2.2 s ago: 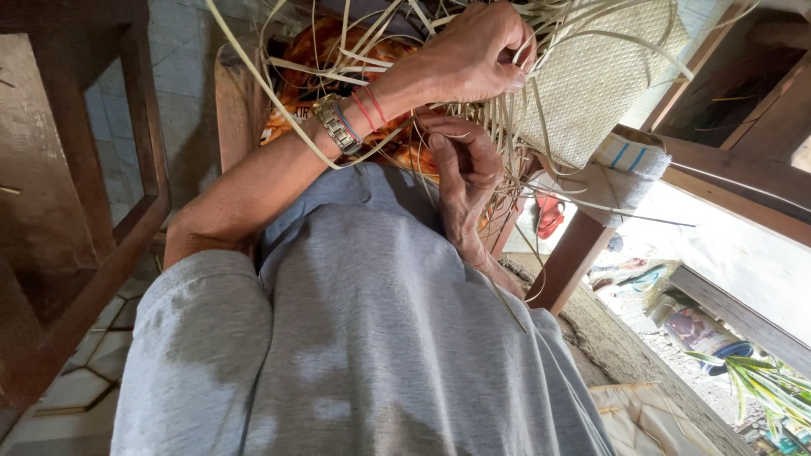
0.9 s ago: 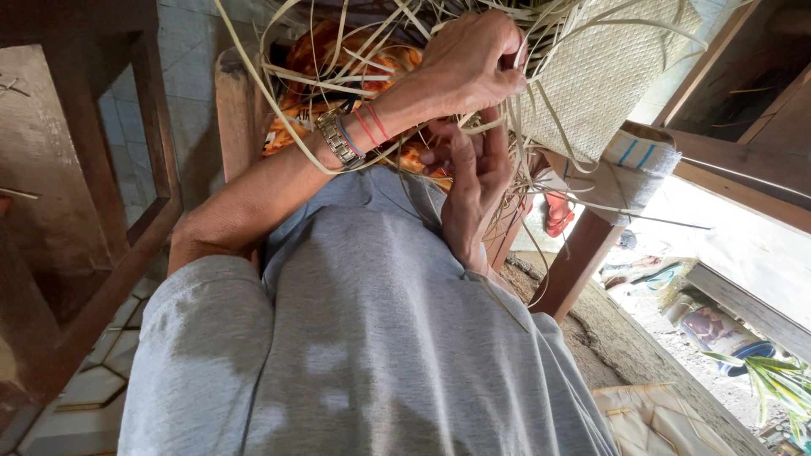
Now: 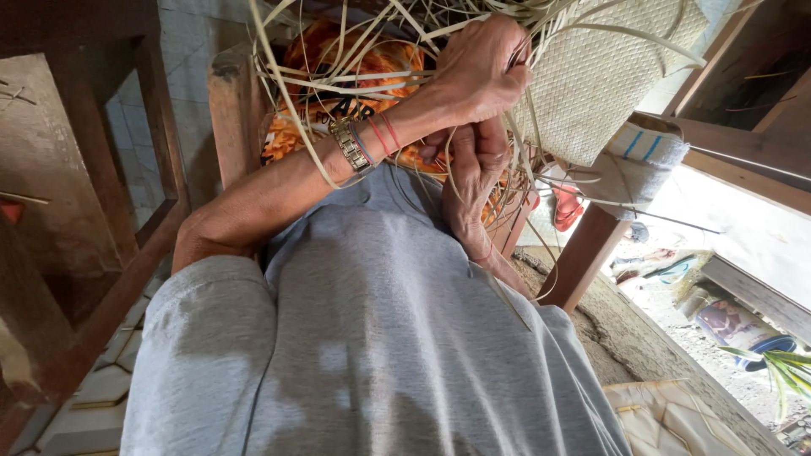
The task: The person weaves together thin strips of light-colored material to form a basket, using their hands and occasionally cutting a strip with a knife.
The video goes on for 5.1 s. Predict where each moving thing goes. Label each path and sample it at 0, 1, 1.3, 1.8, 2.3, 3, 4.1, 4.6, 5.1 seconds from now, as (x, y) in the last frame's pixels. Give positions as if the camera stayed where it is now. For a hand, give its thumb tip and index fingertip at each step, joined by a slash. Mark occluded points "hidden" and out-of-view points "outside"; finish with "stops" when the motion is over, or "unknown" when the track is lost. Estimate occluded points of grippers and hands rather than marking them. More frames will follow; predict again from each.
partly woven straw basket with loose strips: (583, 79) (588, 55) (589, 52) (584, 40) (563, 37) (554, 44) (556, 30) (563, 33) (569, 28)
left hand: (513, 71)/(502, 73) (481, 75)/(489, 81) (472, 84)/(483, 89) (459, 65)/(479, 49) (434, 61)/(441, 65) (429, 81)/(450, 81) (459, 83)/(471, 79) (455, 70)/(472, 79) (468, 75)/(466, 68)
right hand: (463, 114)/(448, 125) (544, 94)/(535, 104) (550, 92)/(537, 106) (514, 88)/(537, 50) (448, 69)/(463, 55) (458, 85)/(465, 86) (472, 75)/(486, 70) (470, 71)/(486, 70) (482, 58)/(487, 56)

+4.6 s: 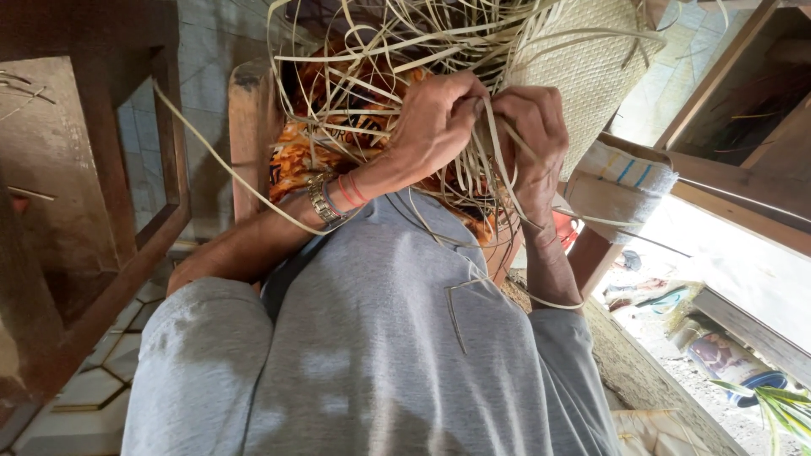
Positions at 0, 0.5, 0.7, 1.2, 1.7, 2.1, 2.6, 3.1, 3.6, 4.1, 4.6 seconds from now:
left hand: (468, 102)/(483, 111) (479, 107)/(478, 101) (483, 101)/(484, 95) (483, 88)/(493, 98) (487, 110)/(502, 106) (479, 116)/(494, 112) (489, 101)/(497, 105) (493, 103)/(485, 117) (493, 92)/(489, 87) (493, 97)/(491, 93) (484, 93)/(488, 85)
right hand: (482, 105)/(497, 104) (494, 94)/(498, 92) (495, 89)/(510, 83) (498, 118)/(510, 114) (531, 106)/(520, 119) (569, 205)/(608, 102) (524, 149)/(525, 120) (590, 135)/(587, 130) (657, 126)/(673, 78) (515, 93)/(516, 83) (508, 104)/(516, 105)

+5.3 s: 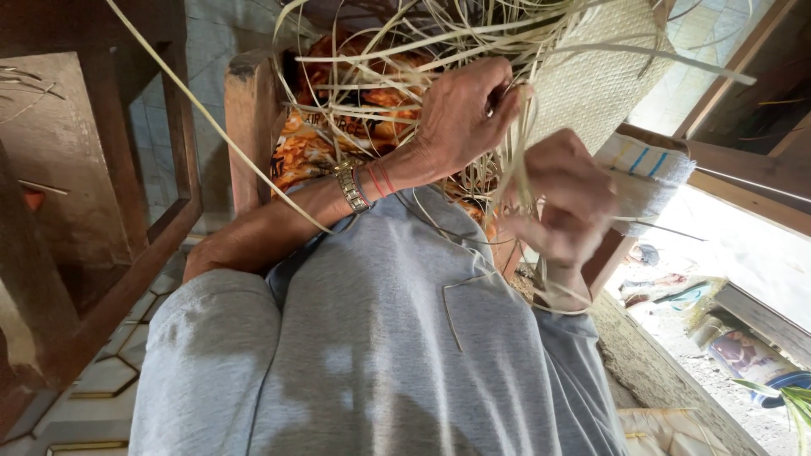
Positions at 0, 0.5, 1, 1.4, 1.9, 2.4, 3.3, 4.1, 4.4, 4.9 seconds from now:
partly woven straw basket with loose strips: (577, 73) (577, 82) (570, 88) (570, 81) (583, 72) (581, 74) (576, 77) (578, 91) (582, 94) (588, 87)
left hand: (514, 79)/(499, 99) (508, 96)/(487, 96) (479, 99)/(474, 107) (454, 115)/(465, 110) (468, 103)/(486, 90) (500, 107)/(492, 107) (493, 104)/(488, 113) (488, 117)/(495, 124) (487, 113)/(492, 122) (490, 114)/(502, 119)
right hand: (505, 214)/(508, 196) (559, 273)/(537, 263) (601, 160)/(586, 151) (525, 153)/(528, 145) (516, 111)/(517, 99) (504, 116)/(508, 106) (516, 86)/(513, 85) (488, 145)/(496, 141) (504, 149)/(507, 161) (518, 140)/(513, 151)

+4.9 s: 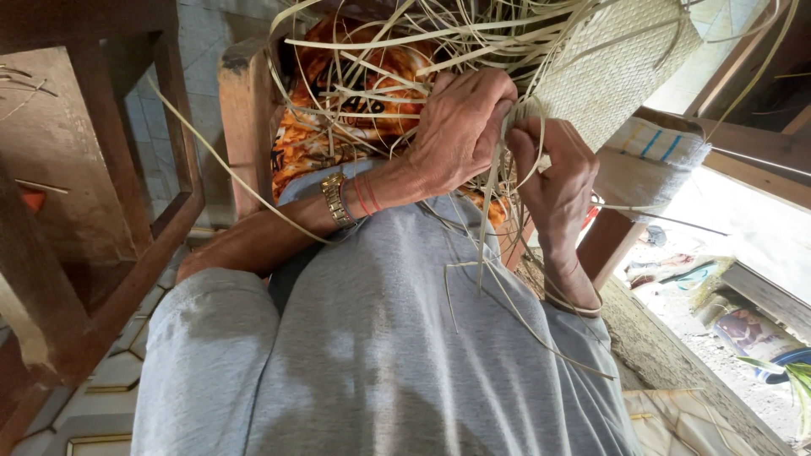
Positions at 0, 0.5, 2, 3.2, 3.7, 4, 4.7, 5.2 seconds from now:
partly woven straw basket with loose strips: (596, 70) (600, 70) (592, 74) (591, 69) (590, 77) (592, 71) (596, 67) (544, 90)
left hand: (490, 102)/(503, 107) (499, 103)/(507, 112) (495, 88)/(502, 97) (496, 101)/(510, 91) (494, 86)/(504, 96) (504, 94)/(511, 98) (498, 110)/(517, 94) (438, 122)/(453, 118)
right hand: (520, 129)/(515, 140) (515, 138)/(516, 151) (551, 129)/(534, 134) (566, 79)/(563, 78) (514, 149)/(515, 159) (525, 136)/(525, 141) (548, 104)/(543, 108) (472, 112)/(480, 99)

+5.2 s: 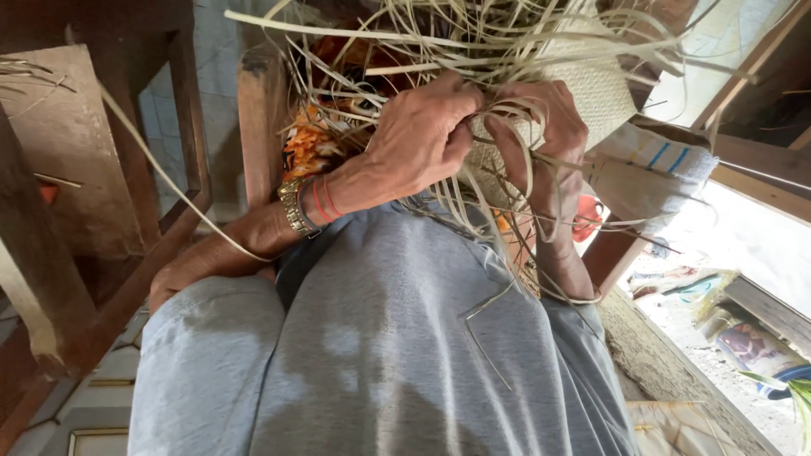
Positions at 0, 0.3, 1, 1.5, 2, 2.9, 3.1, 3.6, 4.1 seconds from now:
partly woven straw basket with loose strips: (564, 91) (560, 96) (540, 77) (545, 60) (537, 66) (549, 47) (550, 43) (548, 43) (551, 58)
left hand: (456, 120)/(471, 117) (458, 119)/(466, 127) (475, 65)/(467, 78) (472, 98)/(463, 106) (480, 84)/(470, 71) (473, 81)/(467, 78) (476, 75)/(476, 61) (466, 66)/(468, 66) (500, 57)/(490, 59)
right hand: (491, 111)/(500, 99) (480, 153)/(485, 139) outside (509, 131)/(496, 149) (571, 108)/(549, 113) (502, 83)/(494, 81) (502, 87)/(494, 76) (490, 96)/(490, 74) (522, 209)/(523, 207)

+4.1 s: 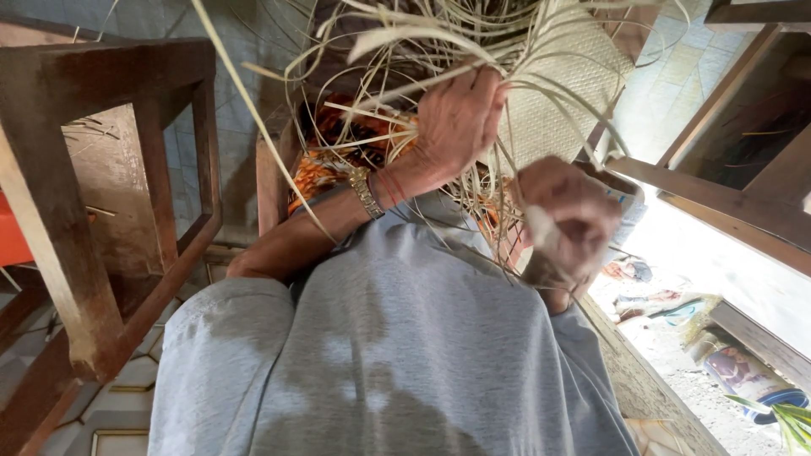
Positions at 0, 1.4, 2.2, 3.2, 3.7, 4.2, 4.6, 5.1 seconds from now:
partly woven straw basket with loose strips: (551, 86) (559, 79) (577, 89) (583, 84) stops
left hand: (504, 84)/(494, 86) (467, 107)/(474, 102) (497, 111)/(501, 115) (504, 113)/(519, 107) (503, 112)/(520, 110) (503, 108)/(515, 110) (507, 123)/(519, 128) (506, 125)/(514, 120)
right hand: (524, 225)/(525, 223) (482, 107)/(487, 101) (514, 142)/(511, 151) (525, 111)/(533, 96) (528, 114)/(529, 103) (525, 148)/(524, 168) (524, 134)/(524, 152) (558, 116)/(550, 127)

